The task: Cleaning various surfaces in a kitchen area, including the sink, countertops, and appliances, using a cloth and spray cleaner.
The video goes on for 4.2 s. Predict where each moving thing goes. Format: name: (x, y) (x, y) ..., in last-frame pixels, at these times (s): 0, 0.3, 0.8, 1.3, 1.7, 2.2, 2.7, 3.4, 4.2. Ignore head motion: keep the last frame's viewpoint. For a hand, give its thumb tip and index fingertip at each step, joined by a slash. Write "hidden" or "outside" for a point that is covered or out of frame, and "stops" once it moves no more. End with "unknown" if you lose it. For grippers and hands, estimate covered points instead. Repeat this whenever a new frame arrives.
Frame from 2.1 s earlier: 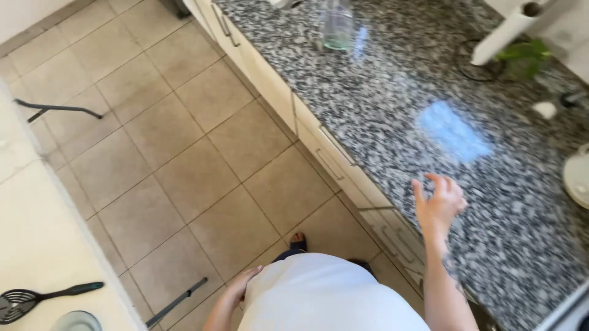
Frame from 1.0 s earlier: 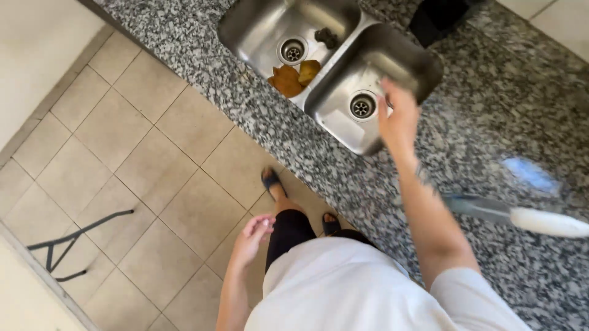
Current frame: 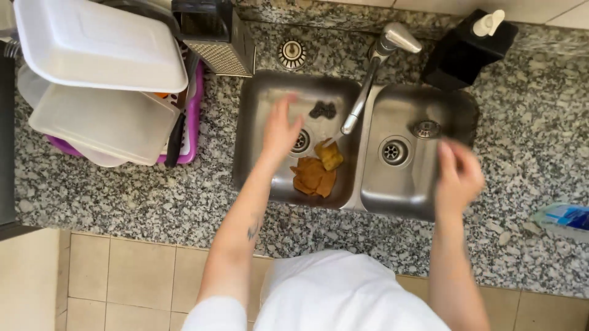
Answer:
clear spray bottle with blue label: (566, 220) (566, 220) outside (577, 233) (495, 266) (482, 264) (408, 253) (356, 209) (449, 266)
round metal sink strainer: (292, 52) (303, 65) (332, 135) (326, 131) (335, 141) (329, 144) (309, 166) (280, 180) (284, 184)
left hand: (300, 117)/(295, 98) (293, 81)/(312, 63) (334, 131)/(330, 126) (340, 145)/(314, 125) (344, 153)/(328, 131) (337, 156)/(316, 137) (307, 173)/(302, 159) (271, 185)/(272, 175) (274, 187)/(279, 176)
right hand: (445, 146)/(447, 143) (568, 248)/outside outside outside (490, 227)/(496, 229) (464, 233)/(479, 256) (383, 249)/(397, 248) (324, 206)/(345, 203) (426, 245)/(436, 265)

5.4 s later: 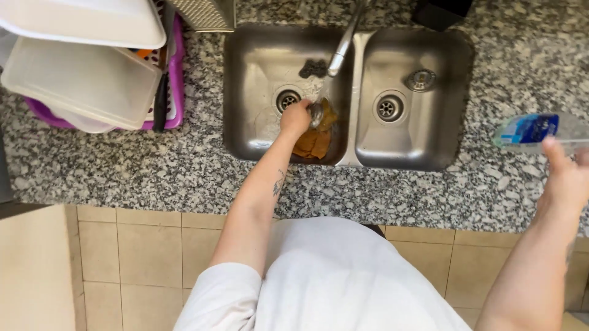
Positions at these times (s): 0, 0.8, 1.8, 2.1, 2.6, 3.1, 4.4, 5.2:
clear spray bottle with blue label: (545, 131) (549, 144) stops
round metal sink strainer: (314, 114) (288, 100) stops
orange cloth: (312, 143) (312, 143) (320, 153) (308, 117) (288, 107) (299, 108) (239, 70) (304, 110)
yellow sponge: (326, 114) (326, 114) (315, 100) (312, 95) (368, 67) (447, 28) hidden hidden
left hand: (305, 109)/(311, 103) (274, 100)/(278, 95) (322, 161)/(319, 148) (309, 108)/(308, 102) (319, 104)/(322, 98) (300, 123)/(297, 100) (247, 139)/(245, 134) (231, 129)/(230, 130)
right hand: (547, 142)/(574, 131) (469, 178)/(484, 175) (313, 126)/(310, 120) (292, 84)/(301, 83) (332, 88)/(325, 97) (440, 30)/(466, 5) (239, 84)/(242, 67) (308, 119)/(307, 112)

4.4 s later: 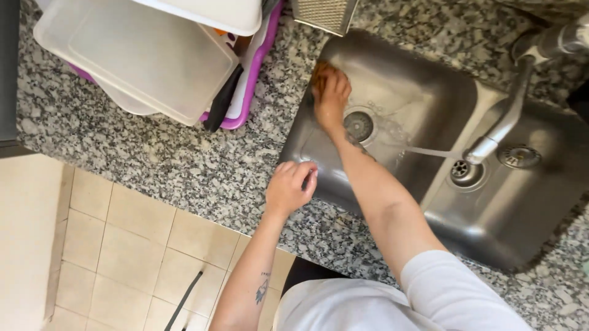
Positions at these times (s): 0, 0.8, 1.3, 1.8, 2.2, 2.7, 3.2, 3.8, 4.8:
orange cloth: (323, 77) (386, 156) (321, 131) (328, 163) (335, 168) (324, 150) (305, 144) (327, 151) (294, 147)
left hand: (315, 175)/(315, 169) (307, 167)/(304, 165) (307, 167)/(305, 165) stops
right hand: (314, 89)/(325, 72) (381, 161)/(383, 152) (306, 157)/(302, 135) (327, 174)/(326, 164) (339, 186)/(338, 179) (315, 170)/(317, 166) (302, 164)/(306, 159) (318, 169)/(321, 165) (294, 170)/(291, 165)

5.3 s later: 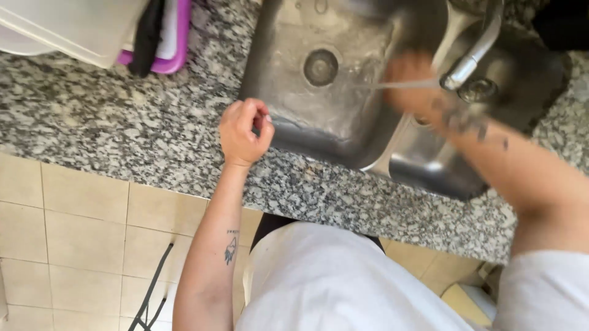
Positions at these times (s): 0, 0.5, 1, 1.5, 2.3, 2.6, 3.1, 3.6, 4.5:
round metal sink strainer: (320, 67) (320, 67) (320, 67) (320, 67) (320, 67) (320, 67) (320, 67) (329, 73) (335, 76)
orange cloth: (396, 78) (336, 154) (283, 123) outside outside (379, 0) (304, 88) (439, 23) (433, 183)
left hand: (268, 115)/(265, 116) (268, 114)/(266, 114) (270, 113)/(269, 112) (263, 123)/(264, 125) (261, 126)/(260, 133) (261, 123)/(261, 131) (272, 130)/(272, 133) (326, 81)/(325, 71) (332, 84)/(330, 81)
right hand: (389, 73)/(396, 70) (331, 155)/(329, 157) (278, 140)/(276, 129) outside (375, 1)/(381, 1) (388, 4)/(396, 1) (292, 119)/(295, 111) (422, 59)/(418, 56) (429, 188)/(425, 186)

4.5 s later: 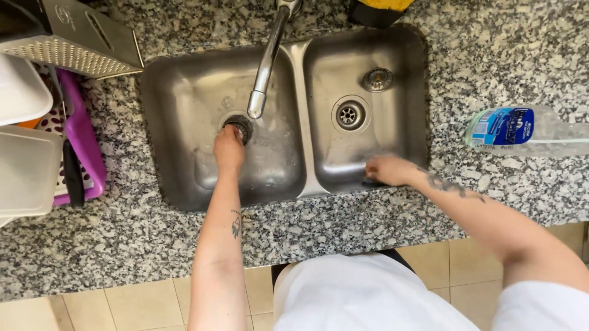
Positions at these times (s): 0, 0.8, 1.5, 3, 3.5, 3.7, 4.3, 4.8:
round metal sink strainer: (376, 79) (376, 79) (376, 79) (265, 130) (267, 134) (268, 135) (234, 126) (234, 126)
orange cloth: (371, 171) (337, 169) (389, 148) (386, 127) (324, 125) (369, 77) (360, 42) (337, 73)
dark steel wool scourer: (370, 182) (329, 179) hidden hidden hidden hidden hidden hidden
chrome faucet: (270, 55) (270, 55) (270, 55) (270, 55) (270, 55) (270, 55) (270, 55) (347, 29)
left hand: (238, 135)/(235, 134) (239, 129)/(238, 130) (359, 88)/(364, 73) (253, 124)/(253, 117) (254, 124)/(257, 117) (255, 125)/(257, 119) (228, 110)/(225, 89) (369, 92)/(369, 54)
right hand: (368, 177)/(368, 177) (333, 181)/(330, 174) (374, 166)/(372, 162) (386, 144)/(377, 139) (321, 139)/(322, 128) (360, 93)/(368, 80) (353, 72)/(345, 66) (335, 88)/(326, 80)

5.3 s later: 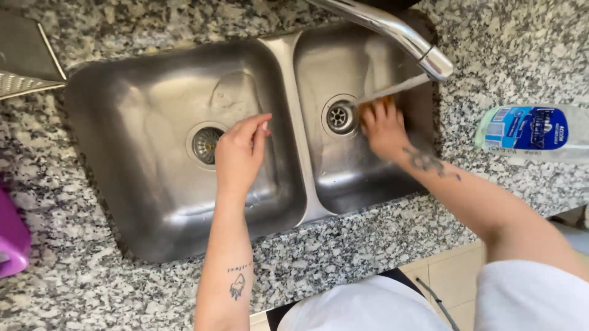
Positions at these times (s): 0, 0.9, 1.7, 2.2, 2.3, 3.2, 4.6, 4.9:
orange cloth: (375, 106) (338, 205) (324, 171) (313, 76) (314, 113) (351, 34) (313, 65) (353, 83)
left hand: (262, 126)/(270, 117) (259, 125)/(268, 120) (261, 129)/(268, 122) (265, 130)/(271, 125) (265, 131)/(270, 125) (264, 138)/(270, 132) stops
right hand: (367, 127)/(367, 112) (321, 190)/(315, 184) (333, 173)/(324, 164) (312, 104)/(311, 89) (310, 130)/(304, 118) (369, 41)/(349, 34) (317, 86)/(317, 65) (355, 89)/(348, 88)

